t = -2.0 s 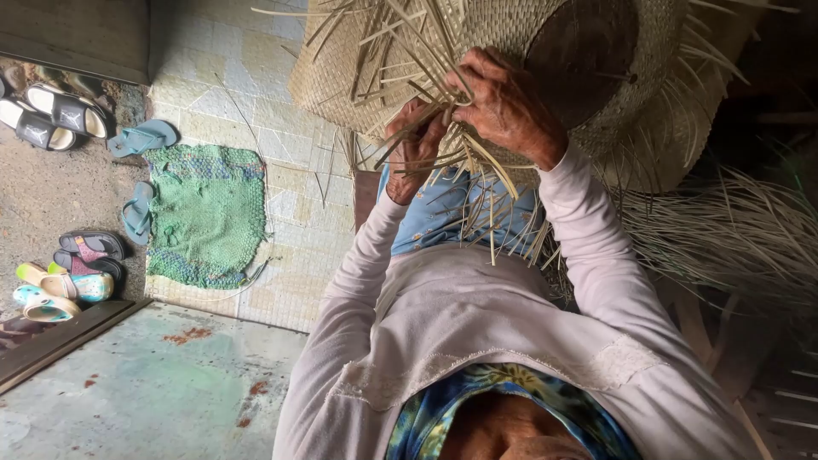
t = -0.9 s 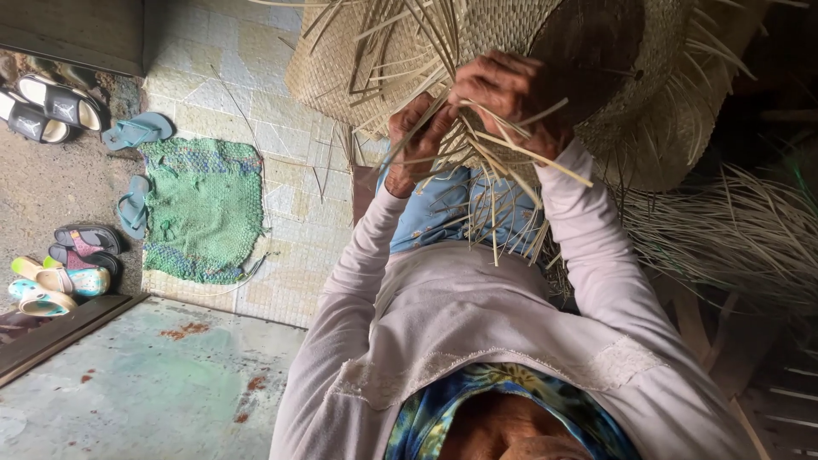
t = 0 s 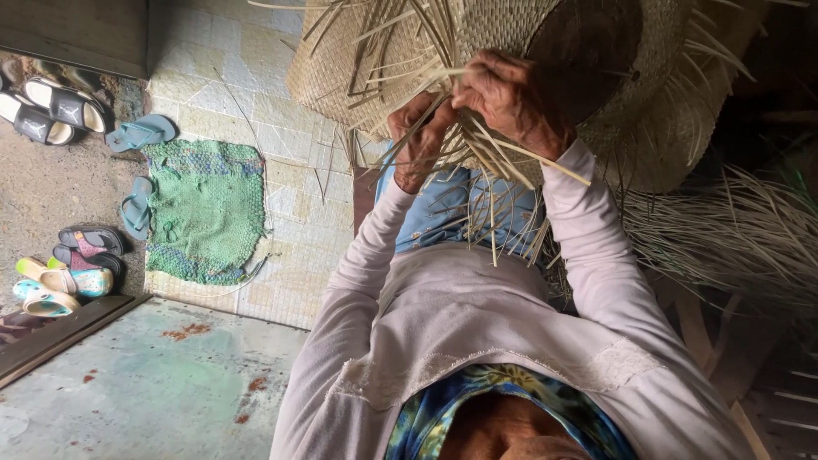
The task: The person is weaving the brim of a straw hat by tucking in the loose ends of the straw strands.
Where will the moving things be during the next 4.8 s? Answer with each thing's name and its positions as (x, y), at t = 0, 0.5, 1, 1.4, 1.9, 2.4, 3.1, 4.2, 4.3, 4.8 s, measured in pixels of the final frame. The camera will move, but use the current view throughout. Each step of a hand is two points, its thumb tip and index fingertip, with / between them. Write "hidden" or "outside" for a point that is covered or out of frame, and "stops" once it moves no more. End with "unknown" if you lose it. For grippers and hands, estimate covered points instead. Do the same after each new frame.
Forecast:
left hand: (444, 103)/(436, 121) (451, 102)/(446, 112) (450, 94)/(433, 122) (440, 99)/(444, 106) (436, 107)/(434, 115) (440, 103)/(440, 108) (439, 108)/(444, 108) (452, 95)/(447, 113) (452, 97)/(445, 116) (449, 101)/(437, 114)
right hand: (444, 95)/(469, 90) (460, 94)/(455, 87) (444, 133)/(439, 140) (453, 139)/(465, 119) (456, 126)/(470, 128) (473, 94)/(476, 105) (441, 93)/(442, 85) (449, 84)/(457, 82) (450, 73)/(453, 83) (450, 87)/(459, 95)

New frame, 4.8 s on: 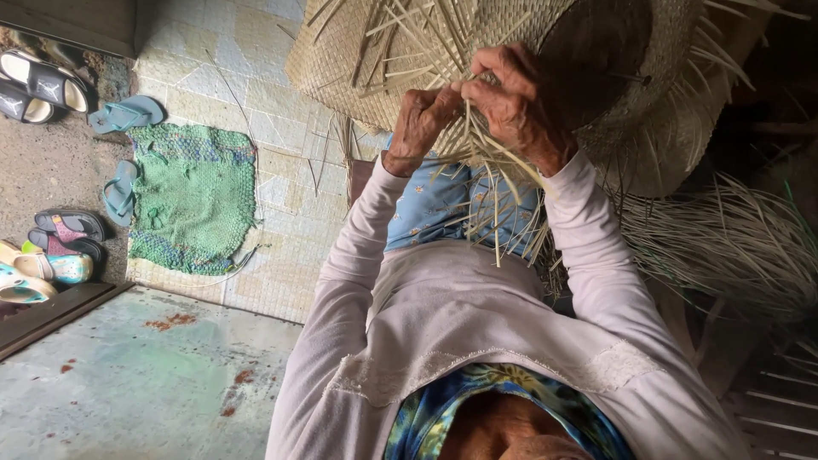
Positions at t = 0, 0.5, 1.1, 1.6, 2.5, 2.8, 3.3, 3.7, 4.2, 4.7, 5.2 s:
left hand: (460, 95)/(447, 108) (459, 92)/(457, 83) (453, 87)/(452, 95) (448, 96)/(449, 103) (454, 91)/(447, 106) (454, 91)/(447, 109) (446, 94)/(442, 109) (458, 86)/(458, 95) (459, 84)/(453, 99) (463, 87)/(456, 102) (467, 86)/(459, 105)
right hand: (464, 81)/(473, 89) (470, 82)/(460, 75) (454, 131)/(459, 113) (455, 121)/(482, 117) (534, 34)/(533, 43) (474, 89)/(470, 84) (450, 93)/(451, 70) (463, 76)/(460, 88) (458, 70)/(467, 65) (464, 70)/(470, 72) (468, 53)/(463, 68)

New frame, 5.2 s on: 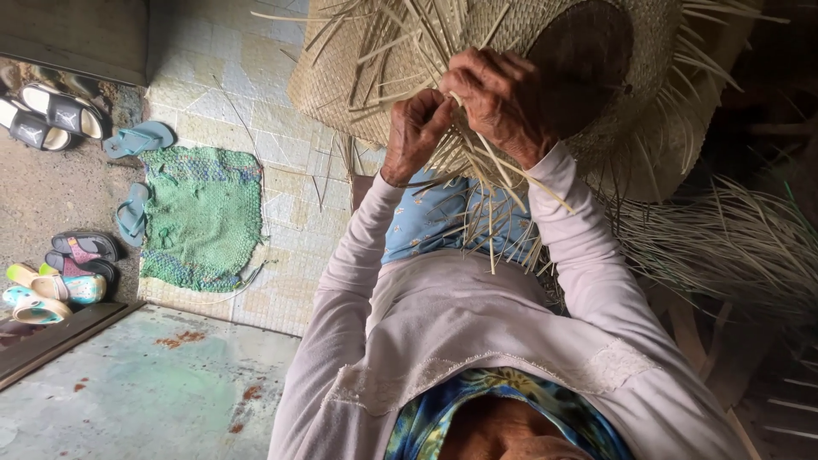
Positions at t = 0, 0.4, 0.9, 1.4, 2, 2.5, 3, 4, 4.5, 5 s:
left hand: (454, 101)/(447, 119) (448, 100)/(452, 104) (451, 98)/(446, 91) (441, 85)/(433, 101) (428, 96)/(437, 103) (433, 90)/(436, 101) (442, 100)/(432, 111) (436, 90)/(434, 107) (442, 92)/(438, 106) (449, 91)/(441, 110)
right hand: (452, 71)/(448, 85) (446, 93)/(454, 86) (457, 90)/(449, 85) (442, 108)/(445, 123) (443, 118)/(463, 122) (450, 109)/(460, 110) (452, 82)/(465, 84) (438, 96)/(440, 94) (440, 76)/(448, 71) (436, 62)/(448, 69)

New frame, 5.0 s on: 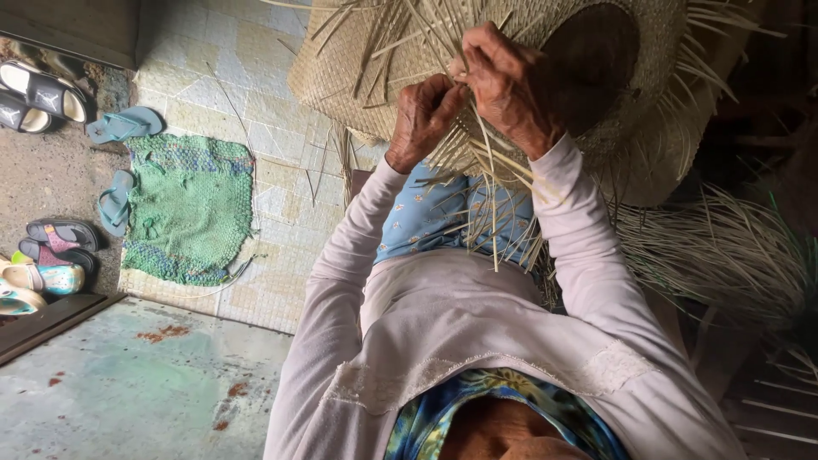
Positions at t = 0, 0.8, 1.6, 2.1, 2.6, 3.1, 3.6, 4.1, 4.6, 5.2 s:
left hand: (464, 88)/(455, 108) (464, 88)/(457, 82) (452, 85)/(443, 101) (454, 81)/(457, 87) (451, 90)/(454, 98) (457, 89)/(448, 100) (455, 89)/(454, 97) (456, 89)/(450, 100) (452, 90)/(445, 102) (458, 78)/(455, 93)
right hand: (454, 58)/(467, 66) (476, 82)/(467, 80) (433, 139)/(443, 110) (452, 120)/(473, 104) (454, 124)/(480, 112) (470, 99)/(475, 111) (454, 101)/(467, 114) (468, 74)/(488, 74) (460, 91)/(458, 59) (461, 76)/(463, 89)

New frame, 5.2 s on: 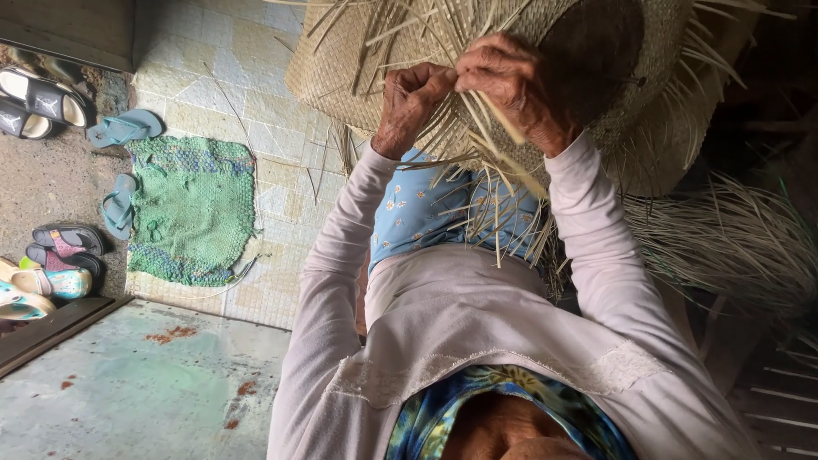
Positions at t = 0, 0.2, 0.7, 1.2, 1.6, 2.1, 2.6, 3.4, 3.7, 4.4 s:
left hand: (456, 74)/(453, 89) (461, 79)/(458, 91) (456, 74)/(451, 90) (455, 72)/(456, 86) (464, 76)/(467, 64) (457, 70)/(455, 72) (448, 65)/(449, 73) (449, 70)/(450, 78) (450, 70)/(441, 85) (463, 71)/(440, 83)
right hand: (459, 72)/(461, 84) (452, 59)/(460, 64) (466, 57)/(469, 73) (454, 57)/(470, 51) (478, 75)/(472, 84) (461, 80)/(474, 73) (447, 110)/(462, 93) (478, 46)/(484, 49) (450, 76)/(461, 52) (454, 50)/(470, 43)

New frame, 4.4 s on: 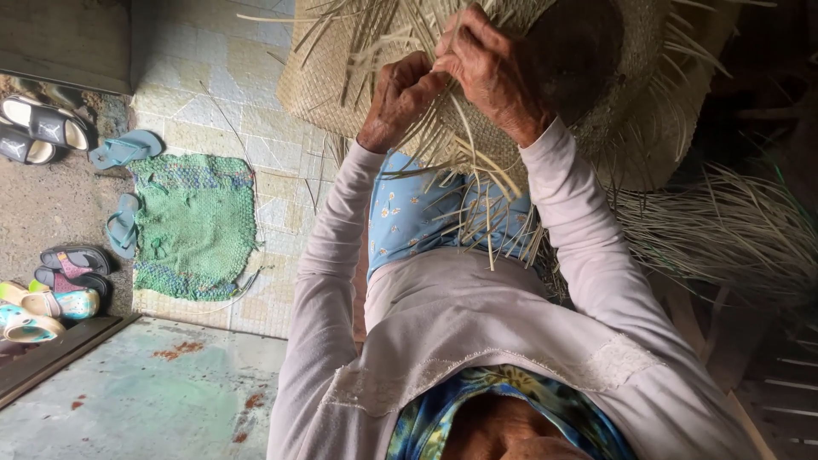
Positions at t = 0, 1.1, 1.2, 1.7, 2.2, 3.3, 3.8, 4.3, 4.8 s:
left hand: (443, 77)/(422, 90) (448, 78)/(446, 82) (445, 74)/(441, 85) (438, 75)/(441, 71) (436, 63)/(432, 72) (434, 67)/(430, 78) (440, 67)/(435, 81) (446, 61)/(437, 80) (447, 67)/(448, 86)
right hand: (431, 58)/(446, 50) (443, 76)/(454, 83) (450, 77)/(451, 84) (447, 65)/(450, 63) (426, 107)/(444, 98) (428, 66)/(437, 50) (431, 45)/(440, 41) (445, 36)/(447, 40) (441, 62)/(454, 71)

